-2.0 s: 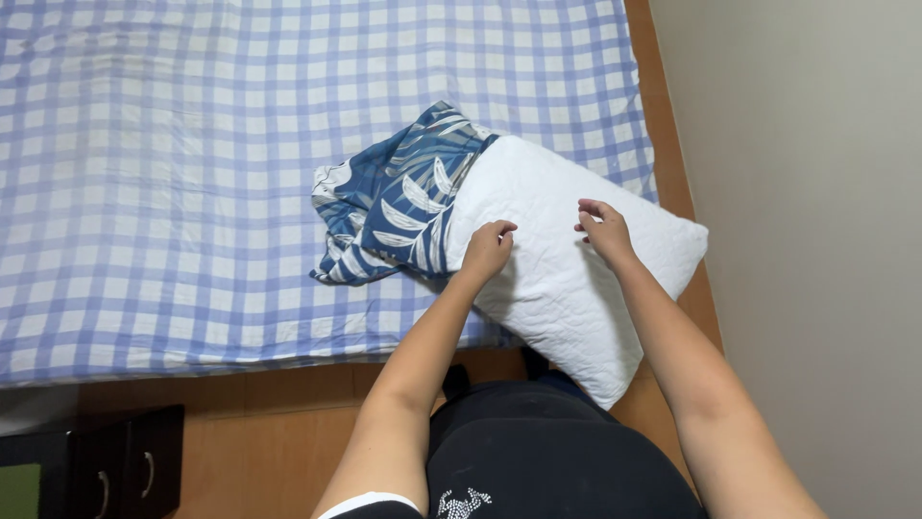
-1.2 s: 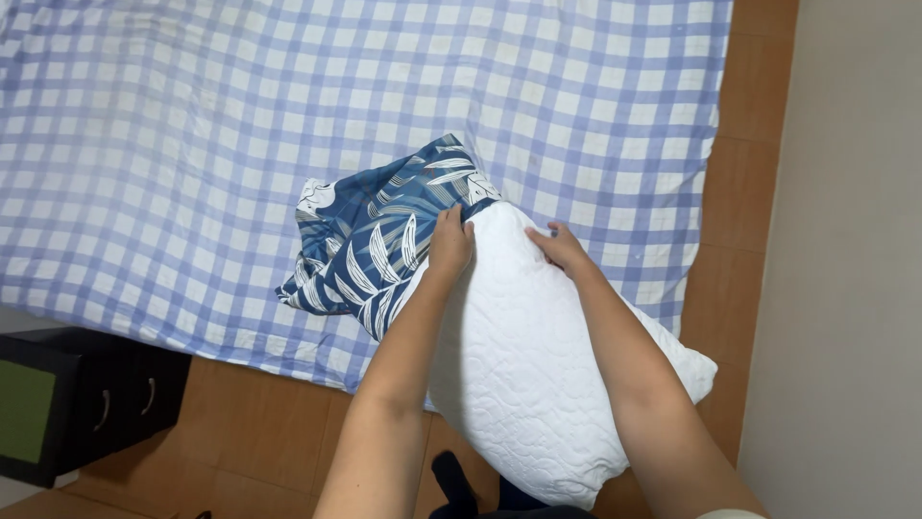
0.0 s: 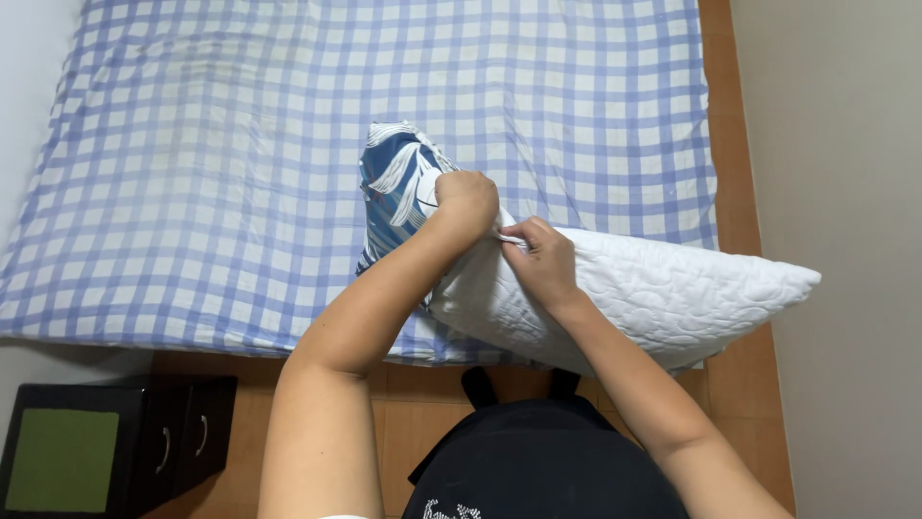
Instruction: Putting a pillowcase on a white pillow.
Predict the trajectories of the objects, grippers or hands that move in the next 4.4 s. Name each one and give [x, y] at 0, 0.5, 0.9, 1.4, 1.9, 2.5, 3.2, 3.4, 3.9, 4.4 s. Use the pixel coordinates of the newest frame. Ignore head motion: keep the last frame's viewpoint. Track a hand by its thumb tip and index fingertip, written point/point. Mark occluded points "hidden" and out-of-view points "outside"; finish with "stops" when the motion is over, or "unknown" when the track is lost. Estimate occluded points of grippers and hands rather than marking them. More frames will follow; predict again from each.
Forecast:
white quilted pillow: [619, 296] [581, 304] [603, 299] [617, 266] [589, 259] [613, 244] [595, 236] [585, 230] [597, 225] [602, 237]
blue leaf-print pillowcase: [401, 195] [361, 225] [409, 219] [451, 187] [453, 170] [456, 181] [436, 165] [432, 163] [432, 177] [435, 207]
left hand: [477, 201]/[476, 201] [416, 222]/[417, 222] [499, 222]/[500, 218] [515, 221]/[509, 217] [476, 226]/[470, 216] [524, 233]/[524, 234] [453, 239]/[442, 233] [446, 223]/[446, 218] [500, 233]/[508, 230] [405, 275]/[429, 272]
right hand: [507, 243]/[506, 234] [457, 295]/[462, 253] [493, 252]/[496, 248] [527, 206]/[538, 201] [550, 191]/[553, 188] [504, 261]/[516, 240] [489, 261]/[489, 266] [486, 247]/[493, 245] [507, 228]/[497, 233] [509, 247]/[499, 253]

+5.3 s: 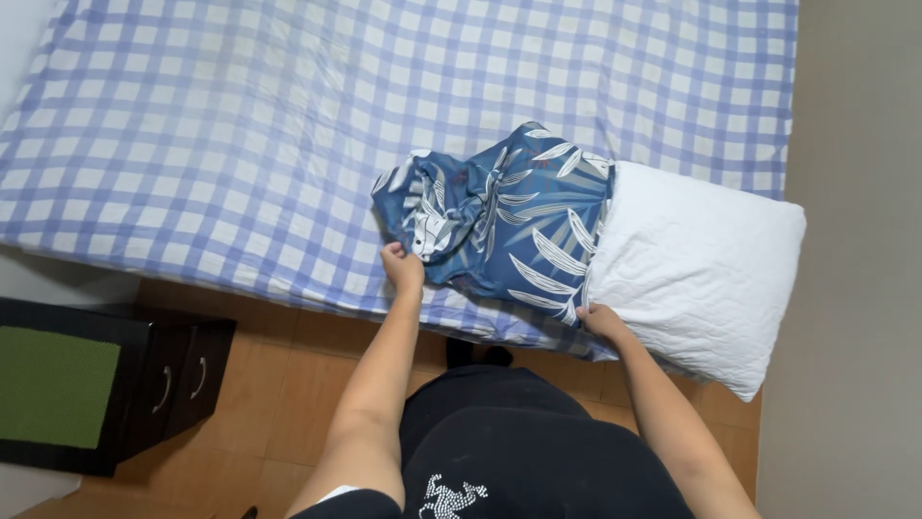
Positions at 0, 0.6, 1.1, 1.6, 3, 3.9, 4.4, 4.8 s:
white quilted pillow: [684, 267] [681, 274] [681, 274] [681, 274] [670, 264] [705, 298] [727, 294] [717, 287]
blue leaf-print pillowcase: [497, 219] [490, 222] [505, 213] [464, 164] [489, 185] [503, 215] [518, 224] [573, 239]
left hand: [412, 246]/[401, 239] [426, 206]/[419, 200] [414, 163]/[413, 162] [385, 83]/[382, 55] [603, 197]/[594, 201] [641, 225]/[602, 224] [627, 215]/[621, 213] [669, 241]/[660, 236]
right hand: [576, 307]/[580, 319] [528, 278]/[542, 282] [437, 244]/[454, 255] [418, 214]/[422, 216] [634, 211]/[638, 218] [646, 254]/[653, 254] [690, 301]/[685, 257] [655, 268]/[652, 261]

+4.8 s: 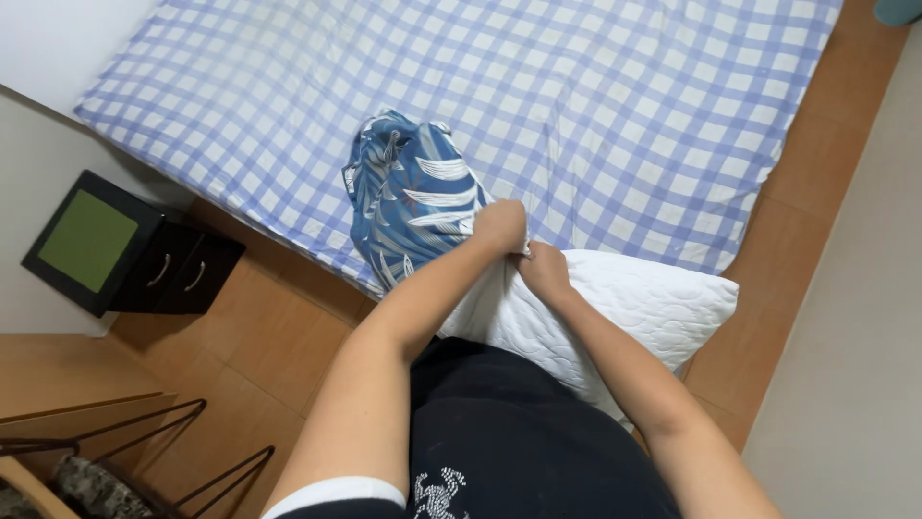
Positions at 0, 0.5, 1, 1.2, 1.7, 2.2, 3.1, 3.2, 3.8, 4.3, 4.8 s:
white quilted pillow: [598, 310] [598, 313] [561, 304] [546, 275] [556, 267] [592, 272] [526, 266] [527, 266] [473, 295] [506, 264] [518, 249]
blue leaf-print pillowcase: [411, 198] [449, 204] [438, 182] [439, 182] [444, 182] [465, 184] [418, 181] [412, 176] [298, 217] [315, 241] [319, 232]
left hand: [515, 229]/[513, 224] [537, 236]/[533, 234] [463, 232]/[458, 222] [471, 218]/[470, 218] [492, 214]/[488, 218] [540, 234]/[546, 235] [409, 274]/[402, 265] [405, 266]/[402, 263] [397, 240]/[403, 251] [416, 195]/[414, 191] [394, 246]/[379, 236]
right hand: [510, 259]/[518, 255] [530, 249]/[532, 246] [539, 237]/[544, 228] [500, 263]/[509, 256] [533, 216]/[504, 245] [519, 232]/[506, 238] [437, 291]/[420, 308] [444, 280]/[431, 292] [433, 242]/[423, 255] [417, 228]/[417, 245] [431, 200]/[433, 217]

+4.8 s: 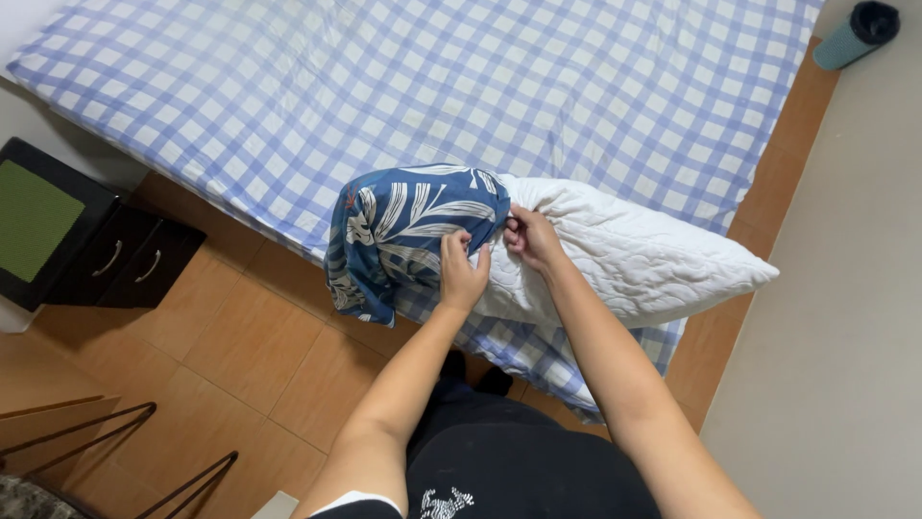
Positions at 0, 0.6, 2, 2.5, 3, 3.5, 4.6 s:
white quilted pillow: [612, 257] [627, 234] [627, 324] [626, 305] [625, 313] [616, 298] [611, 287]
blue leaf-print pillowcase: [406, 231] [421, 213] [483, 225] [482, 209] [491, 206] [474, 205] [474, 190]
left hand: [485, 248]/[470, 238] [497, 239]/[493, 234] [545, 262]/[542, 260] [507, 262]/[504, 255] [535, 286]/[536, 281] [495, 288]/[495, 284] [489, 235]/[486, 233]
right hand: [514, 203]/[516, 220] [548, 247]/[544, 274] [606, 289]/[600, 302] [544, 273]/[535, 311] [548, 284]/[545, 296] [528, 291]/[523, 320] [522, 295]/[519, 313]

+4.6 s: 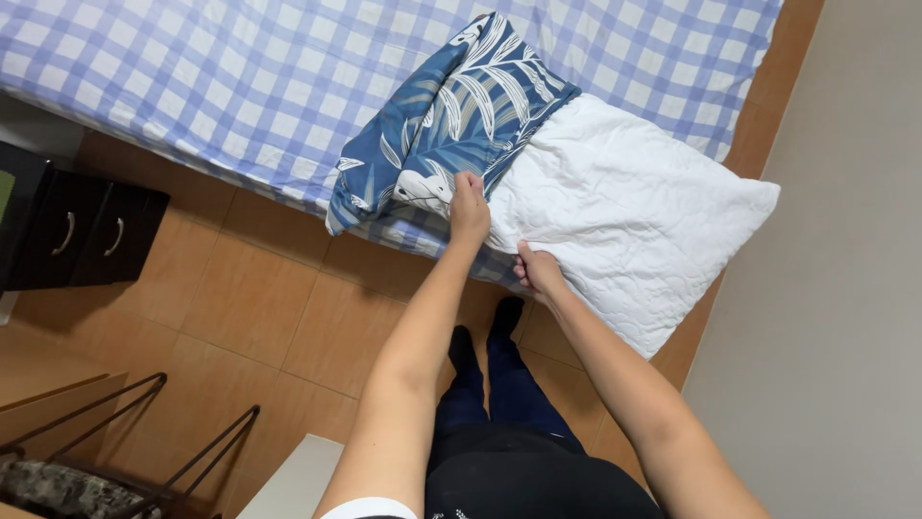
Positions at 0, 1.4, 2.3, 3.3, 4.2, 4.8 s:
white quilted pillow: [619, 216] [625, 206] [616, 206] [624, 214] [634, 195] [639, 216]
blue leaf-print pillowcase: [454, 125] [444, 123] [452, 122] [466, 128] [467, 124] [479, 131]
left hand: [478, 178]/[474, 175] [492, 154]/[492, 161] [496, 163]/[494, 164] [518, 161]/[519, 158] [536, 216]/[519, 208] [539, 222]/[522, 204]
right hand: [521, 238]/[521, 258] [537, 219]/[533, 236] [533, 225]/[527, 242] [532, 216]/[531, 235] [528, 162]/[522, 171] [583, 186]/[584, 196]

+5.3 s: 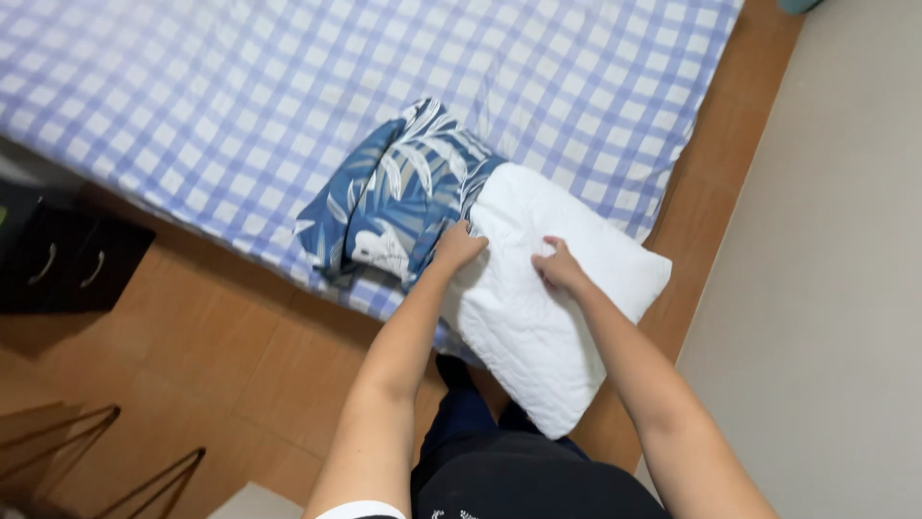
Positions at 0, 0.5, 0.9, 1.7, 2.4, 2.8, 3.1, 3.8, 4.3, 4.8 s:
white quilted pillow: [547, 288] [547, 278] [549, 287] [566, 262] [525, 291] [520, 333] [532, 320] [493, 357] [474, 379] [479, 375]
blue leaf-print pillowcase: [399, 195] [398, 185] [409, 182] [398, 135] [373, 222] [350, 251] [393, 259] [318, 294] [323, 294] [318, 308]
left hand: [483, 235]/[464, 220] [507, 176]/[490, 180] [520, 188]/[495, 183] [458, 166]/[458, 175] [458, 280]/[447, 265] [396, 289]/[377, 271] [462, 308]/[463, 297] [394, 377]/[383, 342] [400, 311]/[375, 292] [435, 304]/[441, 305]
right hand: [532, 252]/[547, 234] [572, 179]/[572, 180] [545, 205]/[550, 219] [506, 219]/[531, 182] [453, 286]/[449, 273] [456, 343]/[447, 299] [459, 330]/[462, 294] [428, 337]/[421, 343] [445, 304]/[450, 317] [467, 306]/[475, 316]

